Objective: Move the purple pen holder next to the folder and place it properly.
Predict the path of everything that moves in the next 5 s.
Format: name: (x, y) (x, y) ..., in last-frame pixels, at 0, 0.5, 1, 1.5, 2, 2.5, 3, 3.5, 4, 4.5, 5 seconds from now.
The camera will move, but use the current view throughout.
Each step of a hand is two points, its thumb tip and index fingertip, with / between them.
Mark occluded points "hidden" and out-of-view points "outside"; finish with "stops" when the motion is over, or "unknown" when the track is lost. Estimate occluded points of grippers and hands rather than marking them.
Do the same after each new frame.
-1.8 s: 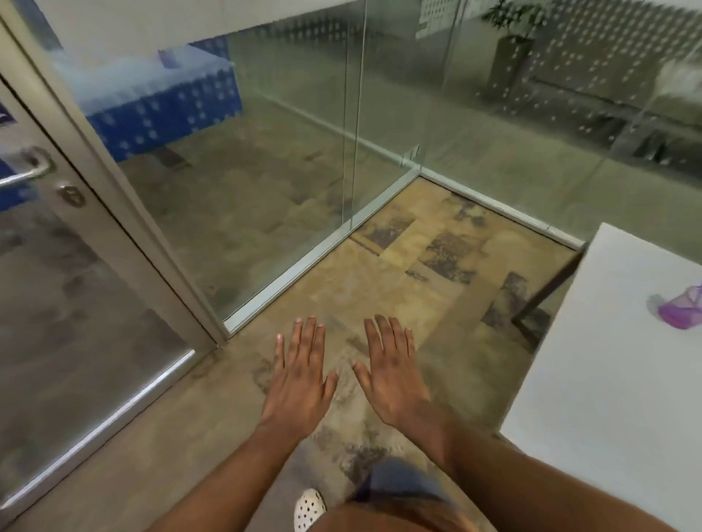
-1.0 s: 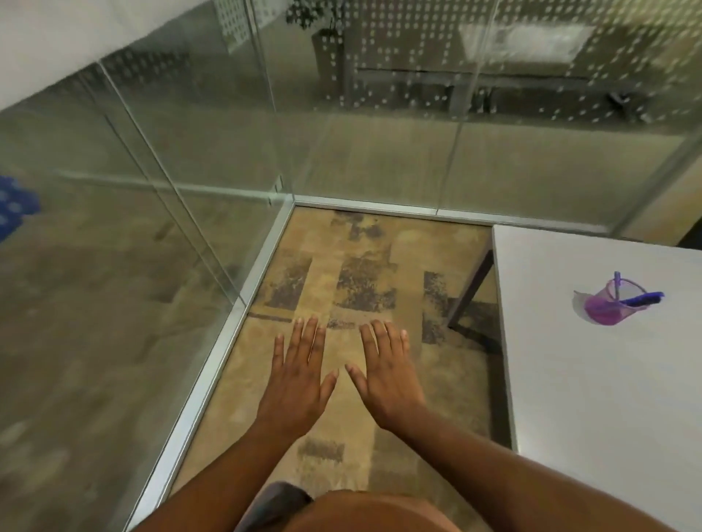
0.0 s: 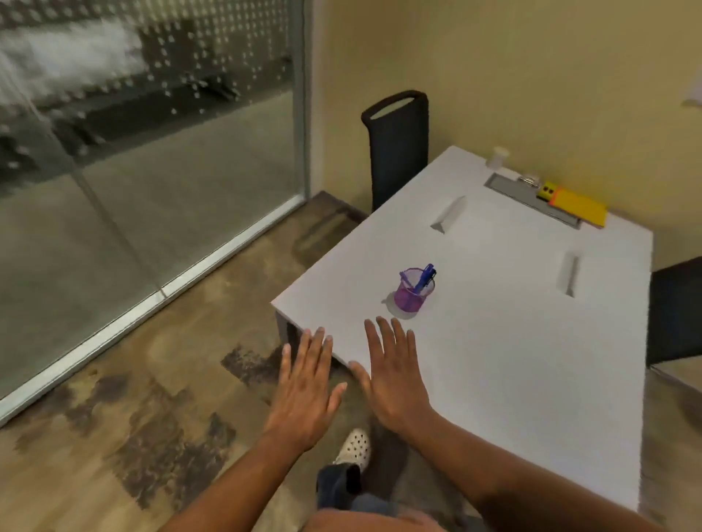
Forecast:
purple pen holder with pens: (414, 291) (414, 291) (414, 291) (416, 289) (422, 283) (449, 321) (549, 502) outside outside outside outside
left hand: (343, 382)/(325, 338) (396, 299)/(382, 271) (395, 296)/(392, 261) (405, 296)/(419, 274) (412, 288)/(425, 263) (444, 323)/(465, 302) (537, 514)/(588, 498) outside outside outside outside
right hand: (351, 359)/(368, 322) (418, 282)/(438, 278) (413, 286)/(451, 282) (403, 290)/(425, 273) (408, 269)/(432, 265) (430, 312)/(468, 308) (523, 479)/(595, 509) outside outside outside outside

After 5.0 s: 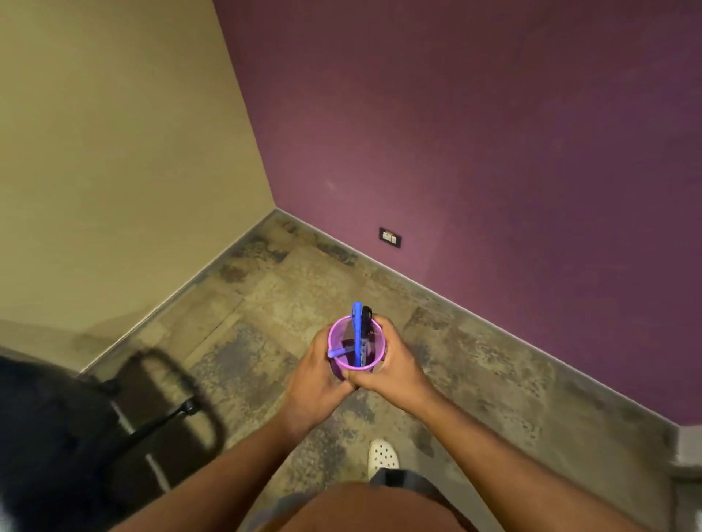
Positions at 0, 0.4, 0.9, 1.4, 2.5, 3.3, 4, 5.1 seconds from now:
purple pen holder with pens: (356, 344) (262, 245) (155, 173) (36, 141) outside outside outside outside
left hand: (368, 371)/(353, 320) (282, 261)/(257, 237) (178, 192)/(150, 173) (65, 149)/(25, 142) outside outside outside outside
right hand: (345, 370)/(362, 319) (265, 273)/(265, 236) (163, 196)/(158, 170) (58, 169)/(37, 151) outside outside outside outside

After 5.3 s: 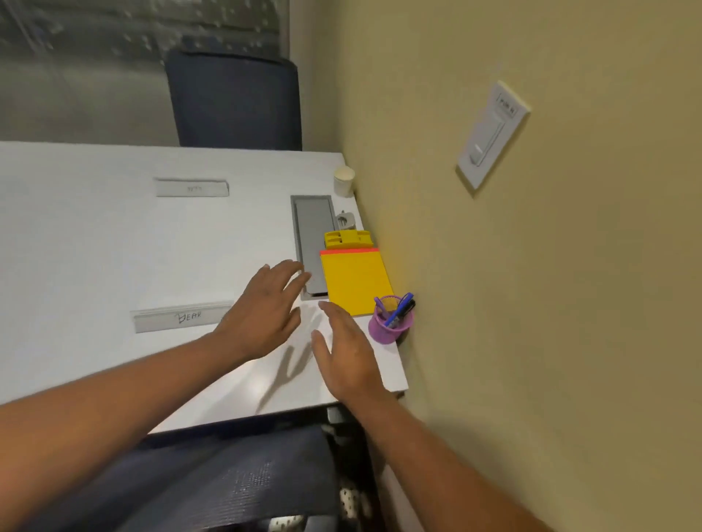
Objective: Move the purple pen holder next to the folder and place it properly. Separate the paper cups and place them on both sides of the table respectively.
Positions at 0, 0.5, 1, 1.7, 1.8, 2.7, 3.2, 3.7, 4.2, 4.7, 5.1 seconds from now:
left hand: (296, 310)/(302, 275) (96, 305)/(38, 213) unknown
right hand: (317, 331)/(321, 304) (130, 322)/(131, 246) unknown

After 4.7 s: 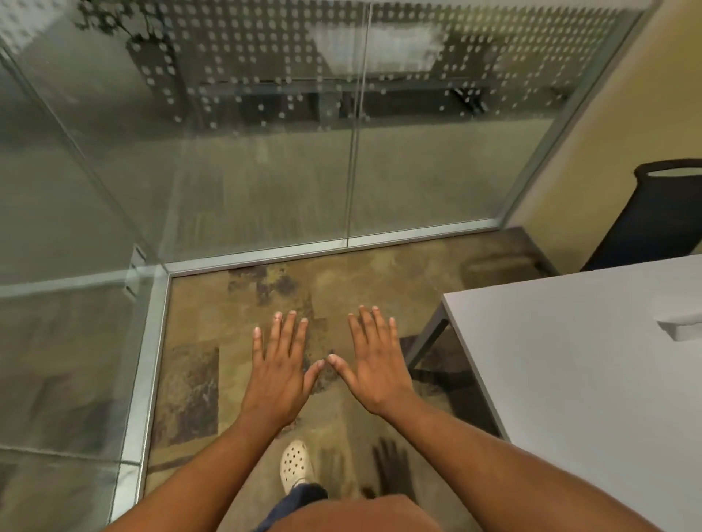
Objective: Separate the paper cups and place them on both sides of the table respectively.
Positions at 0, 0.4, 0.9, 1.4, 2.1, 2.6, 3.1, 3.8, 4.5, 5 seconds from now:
left hand: (321, 359)/(301, 321) (359, 261)/(352, 232) (416, 192)/(412, 173) (468, 172)/(472, 157) (549, 142)/(565, 129) (639, 126)/(657, 112) outside outside outside outside
right hand: (331, 351)/(354, 313) (365, 248)/(389, 232) (425, 182)/(443, 180) (477, 165)/(496, 170) (571, 115)/(592, 123) (673, 95)/(696, 104) outside outside outside outside

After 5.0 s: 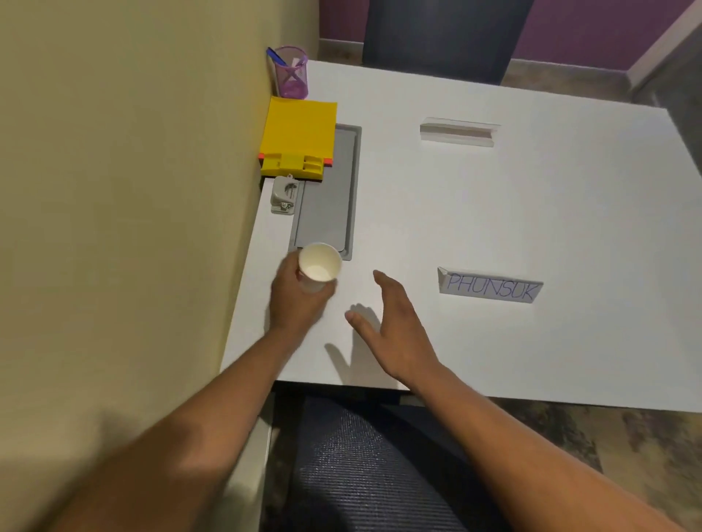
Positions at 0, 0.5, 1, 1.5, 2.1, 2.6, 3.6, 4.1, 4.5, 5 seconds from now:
white paper cup: (319, 262) (485, 328) outside outside outside outside (568, 262) (560, 264) stops
white paper cup: (318, 272) (479, 336) outside outside outside outside (658, 308) (658, 321) (685, 320) outside
left hand: (338, 284)/(311, 253) (479, 361)/(485, 306) outside outside outside outside (679, 313)/(643, 294) (679, 327)/(643, 307) outside/(674, 304) outside
right hand: (349, 310)/(377, 271) (456, 343)/(483, 299) outside outside outside outside (577, 279)/(562, 244) (572, 282)/(560, 238) (639, 312)/(628, 270) outside

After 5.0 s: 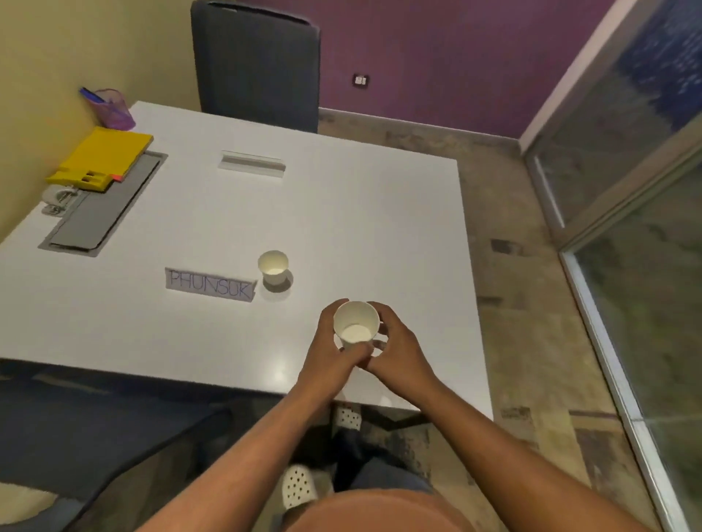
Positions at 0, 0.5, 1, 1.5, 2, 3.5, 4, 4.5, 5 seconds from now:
white paper cup: (356, 325) (550, 403) outside outside outside (430, 148) (377, 158) (313, 160) (291, 172)
left hand: (368, 345)/(349, 304) (532, 375)/(544, 370) outside outside (685, 260)/outside (419, 149)/(423, 147) (374, 163)/(368, 160) (367, 185)/(323, 197) (373, 200)/(323, 207)
right hand: (344, 351)/(359, 307) (525, 417)/(562, 386) outside outside (693, 275)/outside (436, 157)/(422, 142) (386, 169)/(368, 157) (321, 169)/(306, 155) (300, 182)/(286, 166)

